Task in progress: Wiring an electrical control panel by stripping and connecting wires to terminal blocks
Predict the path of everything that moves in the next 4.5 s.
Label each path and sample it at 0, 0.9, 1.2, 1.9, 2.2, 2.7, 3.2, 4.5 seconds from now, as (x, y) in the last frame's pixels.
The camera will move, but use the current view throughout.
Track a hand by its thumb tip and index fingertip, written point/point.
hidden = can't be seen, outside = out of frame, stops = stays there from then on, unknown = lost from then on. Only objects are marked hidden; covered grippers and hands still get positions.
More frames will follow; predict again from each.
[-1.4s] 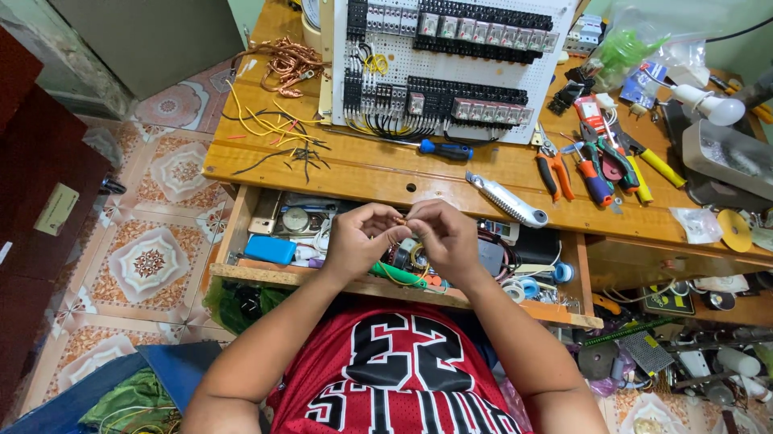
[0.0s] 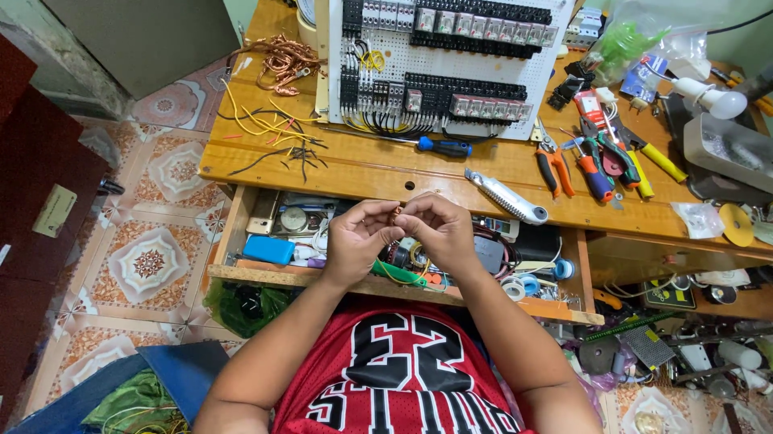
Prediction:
small twisted copper wire bundle: (396, 215) (393, 244) (393, 234) (398, 237) (404, 239) (301, 133) hidden hidden
left hand: (404, 229)/(395, 205) (390, 241)/(392, 212) (392, 231)/(399, 214) (399, 240)/(398, 223) (405, 242)/(410, 230) (311, 139)/(315, 125) (271, 30)/(273, 25) (248, 21)/(249, 2)
right hand: (400, 217)/(404, 213) (390, 254)/(384, 240) (386, 244)/(389, 231) (395, 243)/(407, 231) (405, 242)/(412, 236) (494, 267)/(486, 264) (533, 260)/(528, 257) (527, 268)/(516, 270)

